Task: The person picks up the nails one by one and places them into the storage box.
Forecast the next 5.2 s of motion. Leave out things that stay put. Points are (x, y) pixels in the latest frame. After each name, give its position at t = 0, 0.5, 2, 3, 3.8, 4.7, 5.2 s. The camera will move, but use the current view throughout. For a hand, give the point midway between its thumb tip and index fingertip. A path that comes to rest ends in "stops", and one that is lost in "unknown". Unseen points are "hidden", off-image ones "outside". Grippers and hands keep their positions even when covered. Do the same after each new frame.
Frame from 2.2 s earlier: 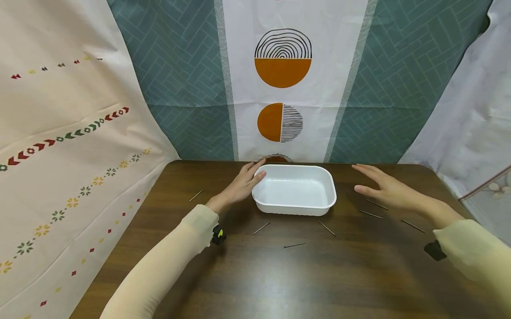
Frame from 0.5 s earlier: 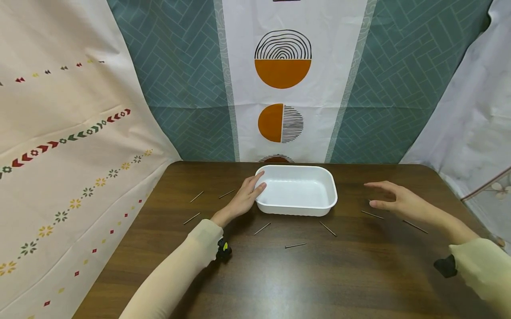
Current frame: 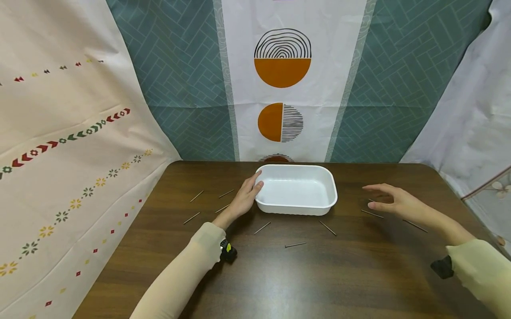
thin metal nail: (372, 214) (372, 214) (372, 214) (372, 214) hidden (370, 207) (370, 202)
right hand: (365, 196) (367, 198) (369, 203) (362, 209) (364, 210) (366, 204) (367, 200)

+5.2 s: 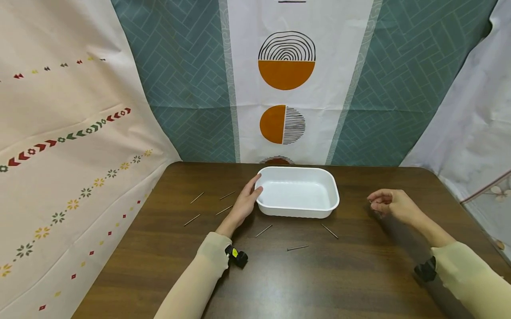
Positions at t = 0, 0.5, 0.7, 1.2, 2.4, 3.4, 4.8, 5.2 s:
thin metal nail: (373, 205) (371, 199) (369, 197) (366, 191) (344, 179) (330, 178) (309, 179) (303, 180)
right hand: (369, 203) (366, 195) (364, 193) (360, 184) (338, 173) (323, 170) (304, 172) (298, 173)

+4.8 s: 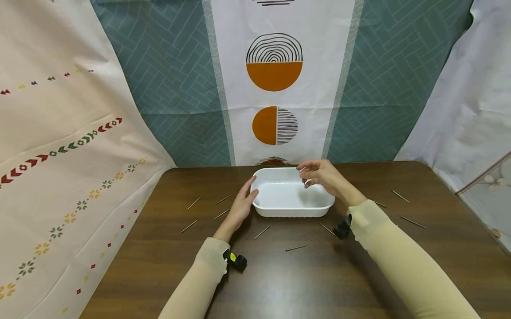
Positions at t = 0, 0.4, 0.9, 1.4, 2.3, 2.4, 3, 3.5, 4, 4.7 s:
thin metal nail: (303, 179) (296, 180) (291, 180) (283, 181) (278, 190) (278, 191) (276, 195) stops
right hand: (297, 172) (292, 173) (286, 173) (279, 173) (273, 180) (274, 182) (272, 187) (274, 191) (274, 191) (277, 183)

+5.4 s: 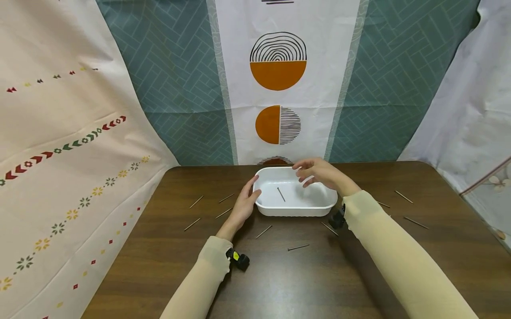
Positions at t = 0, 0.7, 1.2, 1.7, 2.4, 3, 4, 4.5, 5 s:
right hand: (293, 171) (316, 162) (336, 162) (355, 168) (383, 175) (403, 173) (403, 185) (399, 188) unknown

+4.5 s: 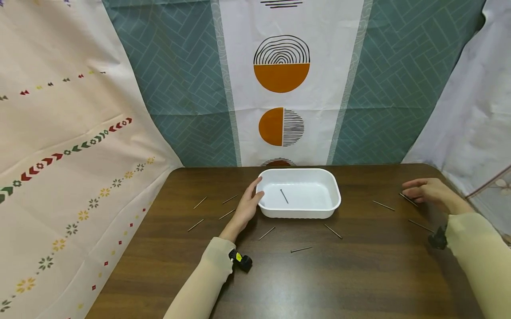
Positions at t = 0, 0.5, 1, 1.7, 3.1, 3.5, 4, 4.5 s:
thin metal nail: (408, 199) (408, 199) (403, 197) (404, 194) (387, 181) (378, 179) (369, 176) (358, 175)

